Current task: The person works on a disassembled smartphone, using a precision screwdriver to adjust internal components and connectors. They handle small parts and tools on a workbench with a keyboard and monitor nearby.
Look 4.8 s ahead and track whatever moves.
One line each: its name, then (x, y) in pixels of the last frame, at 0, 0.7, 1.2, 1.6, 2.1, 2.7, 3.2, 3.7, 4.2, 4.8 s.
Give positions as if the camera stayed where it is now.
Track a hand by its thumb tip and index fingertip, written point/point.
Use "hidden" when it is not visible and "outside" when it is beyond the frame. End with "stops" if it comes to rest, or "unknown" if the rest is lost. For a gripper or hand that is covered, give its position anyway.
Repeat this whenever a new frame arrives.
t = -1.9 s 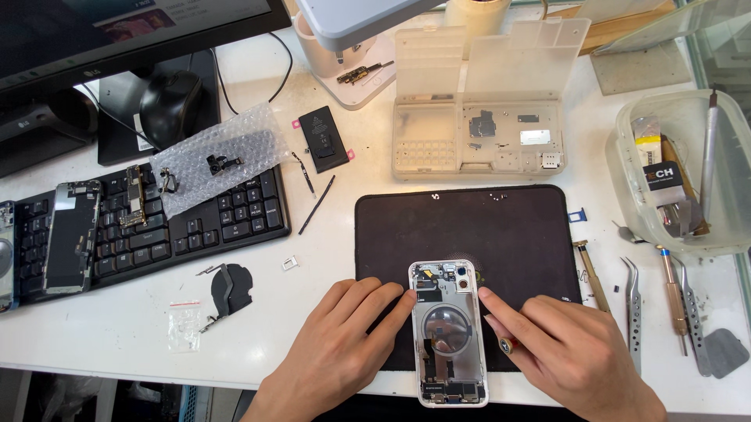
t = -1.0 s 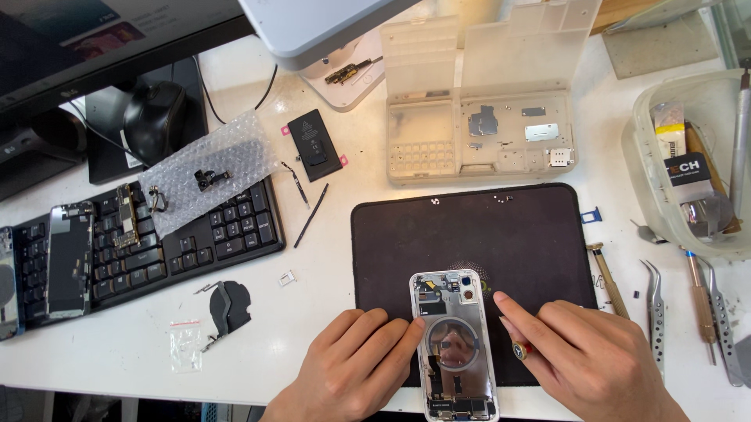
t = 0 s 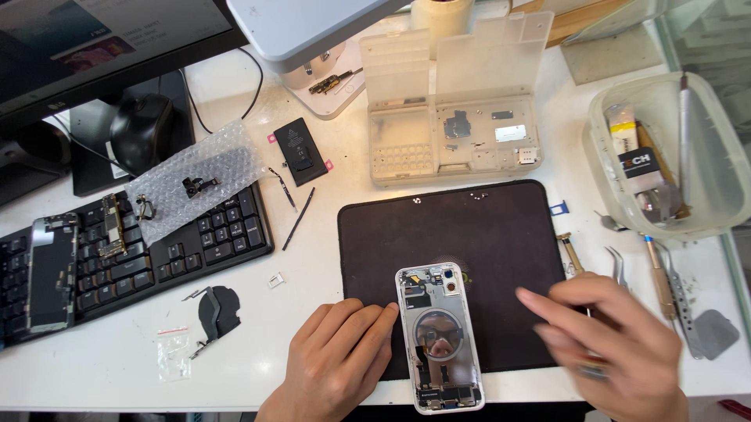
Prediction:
gold precision screwdriver with red band: (590, 352) (517, 209) (517, 212) (533, 239) (509, 309) (512, 365) (521, 367) (573, 291) (566, 271) (523, 228)
tiny black phone component: hidden hidden hidden hidden (449, 323) (450, 344) (450, 365) (441, 381) hidden hidden
left hand: (384, 335)/(390, 308) (384, 342)/(390, 313) (386, 344)/(393, 318) (386, 344)/(392, 317) (443, 328)/(454, 310) (449, 348)/(455, 338) (447, 369)/(442, 356) (443, 384)/(433, 373) (415, 369)/(411, 357) (395, 254)/(387, 245)
right hand: (553, 319)/(543, 292) (502, 211)/(490, 190) (499, 209)/(489, 192) (499, 235)/(492, 224) (463, 324)/(453, 313) (451, 346)/(450, 325) (459, 350)/(461, 328) (511, 260)/(517, 246) (512, 240)/(514, 226) (502, 218)/(489, 194)

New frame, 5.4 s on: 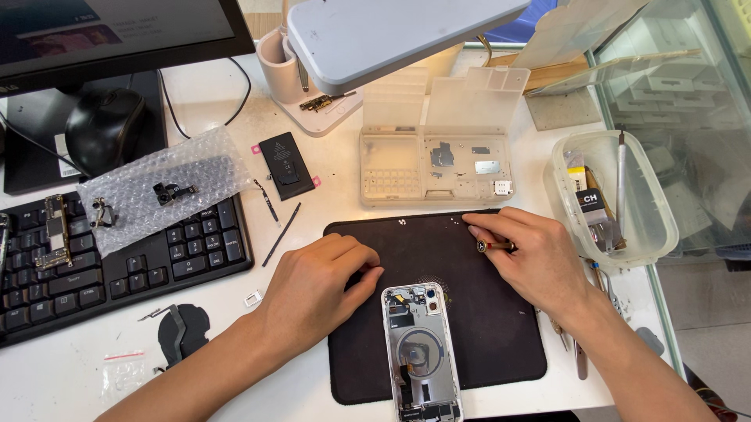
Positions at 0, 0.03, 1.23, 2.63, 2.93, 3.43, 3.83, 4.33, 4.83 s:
gold precision screwdriver with red band: (499, 246) (499, 246) (513, 287) hidden hidden hidden hidden hidden hidden
left hand: (377, 276)/(368, 270) (377, 276)/(368, 270) (410, 315)/(412, 310) (428, 347)/(431, 332) (426, 341)/(429, 327) (428, 345)/(430, 327) (426, 344)/(426, 329) (429, 354)/(429, 339) (429, 358)/(429, 345)
right hand: (480, 238)/(469, 217) (479, 237)/(469, 216) (471, 282)/(473, 283) (445, 344)/(452, 329) (445, 342)/(450, 326) (443, 341)/(450, 327) (445, 344)/(453, 329) (442, 354)/(454, 335) (449, 366)/(451, 338)

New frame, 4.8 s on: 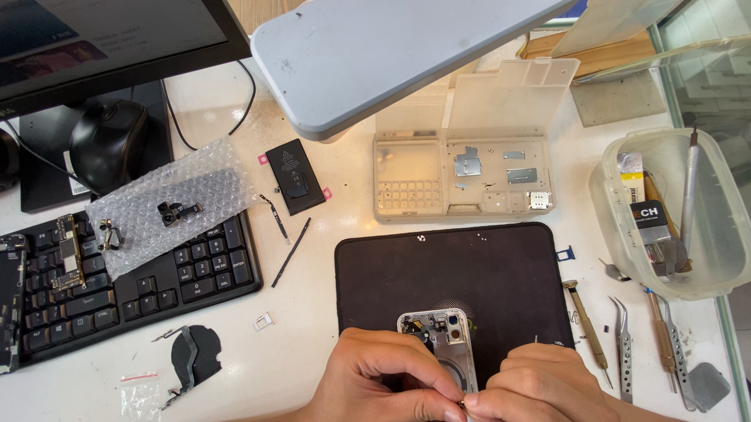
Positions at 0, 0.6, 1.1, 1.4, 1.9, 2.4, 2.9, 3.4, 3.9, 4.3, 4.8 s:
gold precision screwdriver with red band: hidden hidden hidden hidden (543, 408) (543, 402) (533, 397) (528, 366) (527, 382) (510, 345) (523, 310)
tiny black phone component: (462, 402) (452, 386) (445, 375) (447, 366) (448, 362) (457, 376) (460, 386) (460, 371) (457, 360) (448, 327) hidden
left hand: (449, 411)/(449, 393) (446, 387)/(449, 384) (443, 381)/(446, 376) (441, 373)/(448, 361) (442, 367)/(450, 362) (446, 381)/(448, 373) (454, 390)/(452, 375) (455, 384)/(454, 369) (451, 371)/(451, 365) (439, 341)/(438, 332) (396, 299)/(390, 291)
right hand: (473, 420)/(475, 392) (459, 409)/(468, 388) (462, 405)/(454, 383) (476, 382)/(464, 356) (476, 382)/(465, 353) (474, 381)/(470, 363) (471, 380)/(469, 367) (471, 364)/(468, 361) (471, 364)/(468, 351) (460, 331)/(461, 324) (485, 295)/(491, 286)

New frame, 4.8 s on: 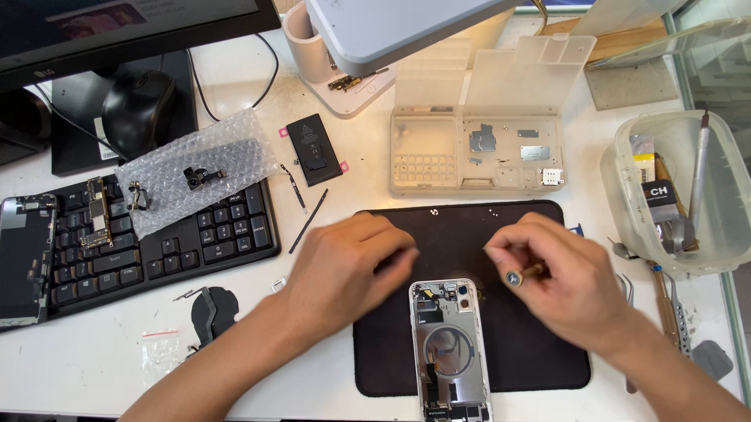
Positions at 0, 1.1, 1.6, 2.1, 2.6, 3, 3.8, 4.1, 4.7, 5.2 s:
gold precision screwdriver with red band: (530, 272) (469, 240) (412, 222) (642, 214) (567, 195) (541, 190) (534, 207) (525, 212) stops
left hand: (409, 258)/(403, 250) (373, 221)/(363, 220) (366, 220)/(359, 220) (388, 275)/(367, 274) (393, 294)/(366, 299) (393, 295)/(366, 298) (394, 298)/(377, 293) stops
right hand: (494, 259)/(499, 250) (458, 250)/(457, 234) (400, 218)/(399, 200) (709, 150)/(585, 171) (535, 202)/(566, 157) (514, 200)/(555, 142) (512, 210)/(552, 151) (503, 215)/(540, 155) (498, 216)/(533, 155) (499, 215)/(534, 157)

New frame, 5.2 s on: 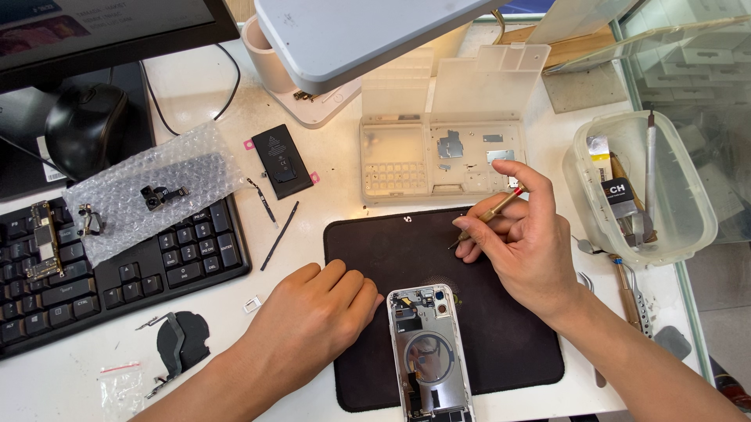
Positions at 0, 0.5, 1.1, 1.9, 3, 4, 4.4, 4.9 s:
gold precision screwdriver with red band: (488, 216) (490, 218) (456, 282) (448, 296) (445, 296) (446, 298) (460, 288) (462, 269)
left hand: (370, 312)/(354, 306) (373, 314)/(354, 308) (385, 340)/(377, 291) (388, 341)/(382, 298) stops
right hand: (468, 221)/(497, 164) (471, 223)/(501, 168) (461, 282)/(465, 275) (437, 310)/(439, 300) (433, 312)/(435, 300) (433, 313)/(435, 301) (449, 304)/(447, 290) (457, 278)/(456, 268)

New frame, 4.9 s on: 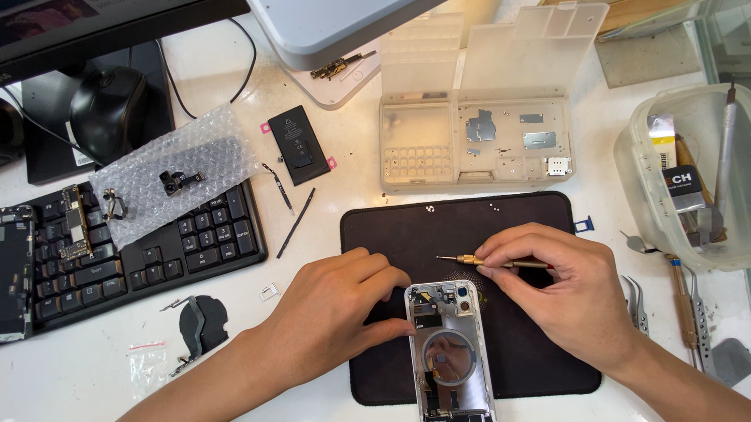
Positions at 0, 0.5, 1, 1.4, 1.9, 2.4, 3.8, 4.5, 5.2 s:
gold precision screwdriver with red band: (495, 263) (496, 264) (496, 264) (474, 295) stops
right hand: (490, 272)/(489, 262) (490, 273)/(487, 263) (489, 276)/(486, 264) (462, 311)/(461, 292) (457, 313)/(453, 289) (456, 312)/(453, 291) (457, 305)/(449, 285) (455, 301)/(449, 291) (452, 307)/(447, 285)

